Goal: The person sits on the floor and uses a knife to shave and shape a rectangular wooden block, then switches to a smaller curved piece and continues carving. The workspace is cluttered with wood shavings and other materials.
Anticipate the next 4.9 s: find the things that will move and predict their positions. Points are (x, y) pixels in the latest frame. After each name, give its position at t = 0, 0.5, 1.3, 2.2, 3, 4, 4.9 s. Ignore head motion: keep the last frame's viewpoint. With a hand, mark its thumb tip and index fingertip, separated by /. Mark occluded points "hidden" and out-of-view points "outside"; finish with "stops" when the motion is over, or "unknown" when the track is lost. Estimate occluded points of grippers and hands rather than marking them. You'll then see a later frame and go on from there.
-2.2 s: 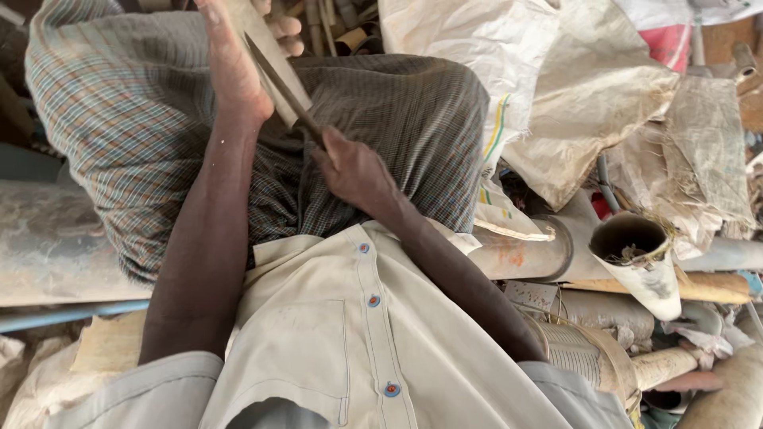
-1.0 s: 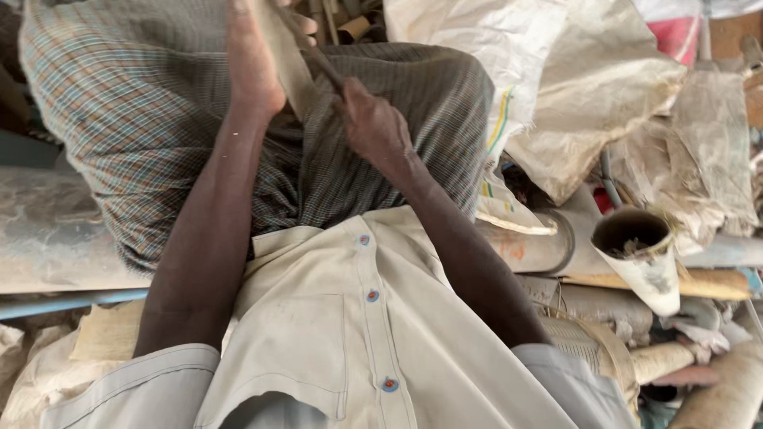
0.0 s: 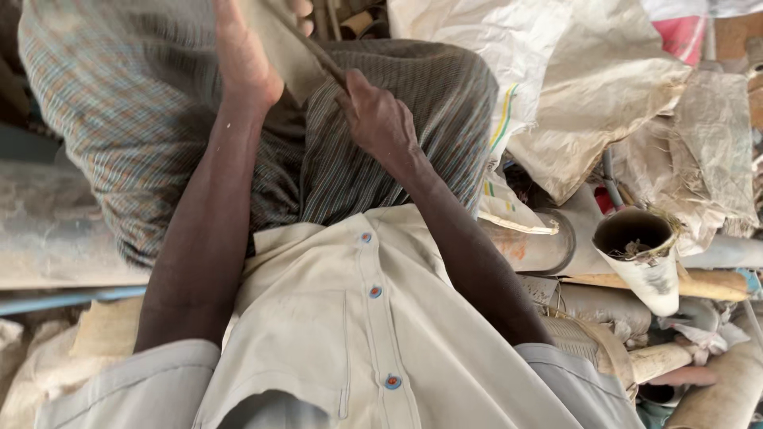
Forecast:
knife with green handle: (333, 69) (324, 91) (334, 74) (327, 103) (322, 108) (318, 102) (329, 81)
long flat beige strip: (281, 43) (288, 42) (296, 35) (276, 51) (277, 36) (267, 32) (272, 30)
right hand: (337, 108)/(346, 97) (338, 102)/(346, 89) (336, 101)/(346, 94) (341, 126)/(350, 116) (336, 126)/(341, 110) (330, 135)/(334, 125) (336, 114)/(339, 102)

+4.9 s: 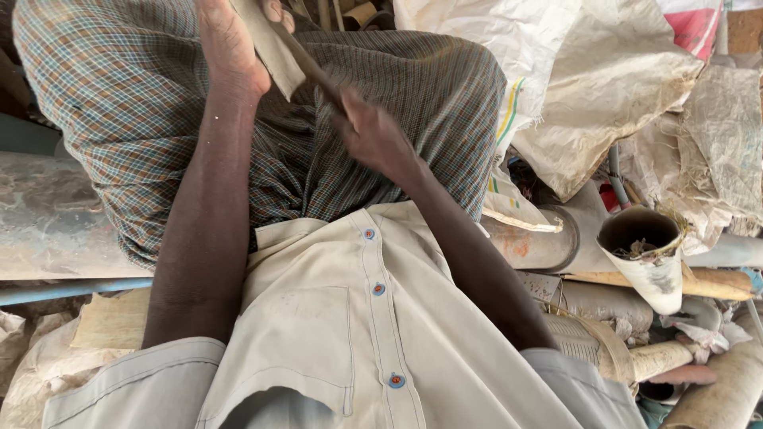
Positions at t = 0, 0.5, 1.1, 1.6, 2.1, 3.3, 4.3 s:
knife with green handle: (325, 85) (331, 69) (329, 71) (326, 73) (322, 101) stops
right hand: (333, 117)/(336, 105) (342, 106)/(344, 84) (334, 92)/(343, 86) (329, 103)/(334, 93) (326, 130)/(329, 116) (330, 124)/(333, 118) (331, 126)/(336, 110)

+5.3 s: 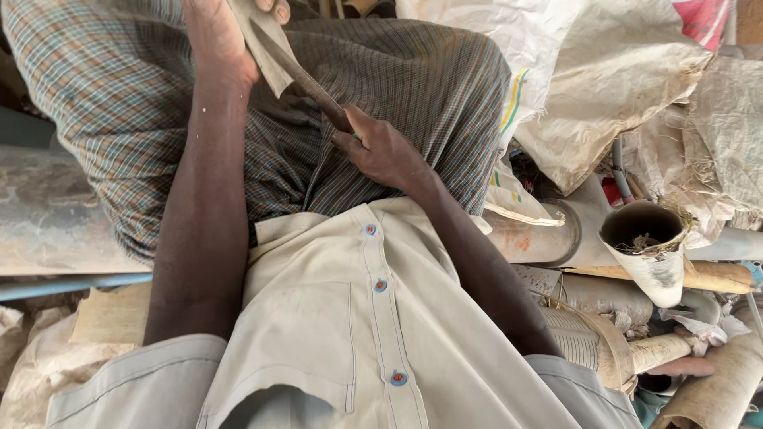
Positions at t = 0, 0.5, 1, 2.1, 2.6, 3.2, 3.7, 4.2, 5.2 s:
knife with green handle: (323, 100) (380, 64) (355, 68) (346, 65) (347, 57) (342, 52) (372, 48) (383, 51) (439, 55)
long flat beige strip: (260, 33) (264, 24) (264, 28) (281, 33) (302, 31) (309, 34) (317, 39) (348, 52) (391, 62)
left hand: outside outside outside (219, 7)/outside (246, 7)/outside (266, 10)/outside (301, 38)/(309, 13) (334, 70)/(334, 59) (314, 111)/(337, 96)
right hand: (337, 130)/(345, 121) (357, 111)/(358, 91) (340, 119)/(343, 107) (336, 103)/(327, 87) (332, 99)/(326, 80) (337, 89)/(322, 72) (362, 77)/(349, 55) (372, 72)/(362, 56) (434, 62)/(429, 35)

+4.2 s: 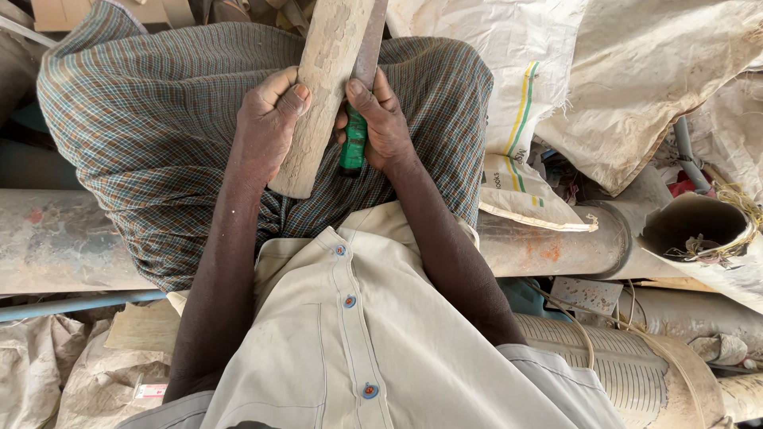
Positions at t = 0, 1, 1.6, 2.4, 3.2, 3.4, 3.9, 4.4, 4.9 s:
knife with green handle: (366, 60) (425, 55) (402, 54) (321, 80) (380, 21) (319, 84) (320, 82) (335, 85) (337, 72)
long flat beige strip: (328, 66) (368, 69) (288, 50) (268, 50) (277, 54) (271, 55) (284, 57) (287, 66) (235, 71)
left hand: (308, 85)/(315, 74) (284, 129)/(319, 110) (175, 108)/(215, 81) (169, 111)/(208, 82) (173, 113)/(210, 88) (170, 113)/(211, 93) (182, 113)/(219, 90) (198, 118)/(225, 97) (113, 148)/(158, 103)
right hand: (355, 82)/(347, 67) (417, 63)/(414, 35) (385, 78)/(387, 66) (342, 107)/(336, 95) (367, 48)/(361, 49) (328, 110)/(328, 114) (341, 111)/(339, 109) (352, 112)/(349, 118) (336, 111)/(330, 100)

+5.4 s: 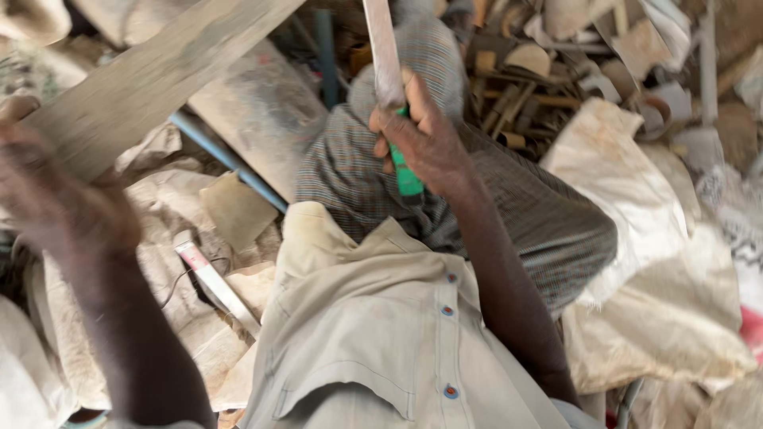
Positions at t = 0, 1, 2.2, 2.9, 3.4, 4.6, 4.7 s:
knife with green handle: (387, 77) (371, 112) (310, 124) (155, 20) outside outside (209, 20)
long flat beige strip: (173, 62) (48, 126) (87, 149) (52, 113) (72, 68) (129, 77) (125, 82)
left hand: (97, 162)/(27, 145) outside (69, 237)/(7, 224) (74, 195)/outside (69, 164)/(13, 137) (178, 180)/(80, 165) (153, 179)/(80, 158)
right hand: (381, 113)/(389, 65) (373, 138)/(367, 106) (327, 161)/(325, 120) (188, 65)/(183, 38) (188, 23)/outside (221, 37)/(226, 18) (225, 49)/(229, 25)

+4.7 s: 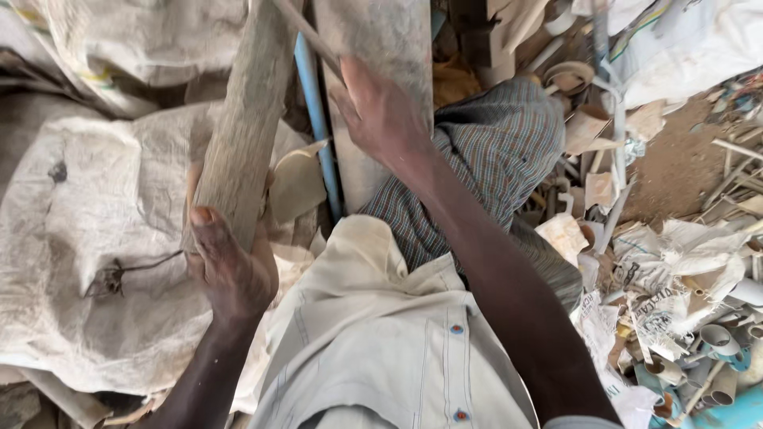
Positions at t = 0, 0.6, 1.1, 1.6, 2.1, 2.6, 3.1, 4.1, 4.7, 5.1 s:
knife with green handle: (330, 60) (380, 106) (371, 107) (382, 97) (428, 100) (412, 96) (419, 93) (424, 102) (421, 99) (418, 105)
long flat beige strip: (250, 113) (298, 119) (302, 122) (295, 120) (287, 123) (251, 117) (120, 225) hidden (88, 103) (88, 103)
small curved beige piece: (298, 182) (298, 182) (298, 182) (298, 182) (298, 182) (298, 182) (298, 182) (298, 182) (287, 231) (311, 168)
left hand: (251, 215)/(185, 183) (338, 239)/(328, 209) (341, 235)/(335, 209) (336, 237)/(336, 215) (334, 245)/(332, 219) (283, 241)/(246, 197) (19, 364)/(5, 279) (228, 193)/(216, 171) (252, 185)/(258, 187) (264, 155)/(277, 151)
right hand: (337, 90)/(347, 68) (379, 150)/(395, 107) (379, 158)/(386, 112) (403, 153)/(402, 109) (434, 157)/(453, 112) (420, 157)/(436, 110) (421, 159)/(436, 111) (420, 156)/(437, 106) (419, 160)/(435, 107) (419, 166)/(434, 116)

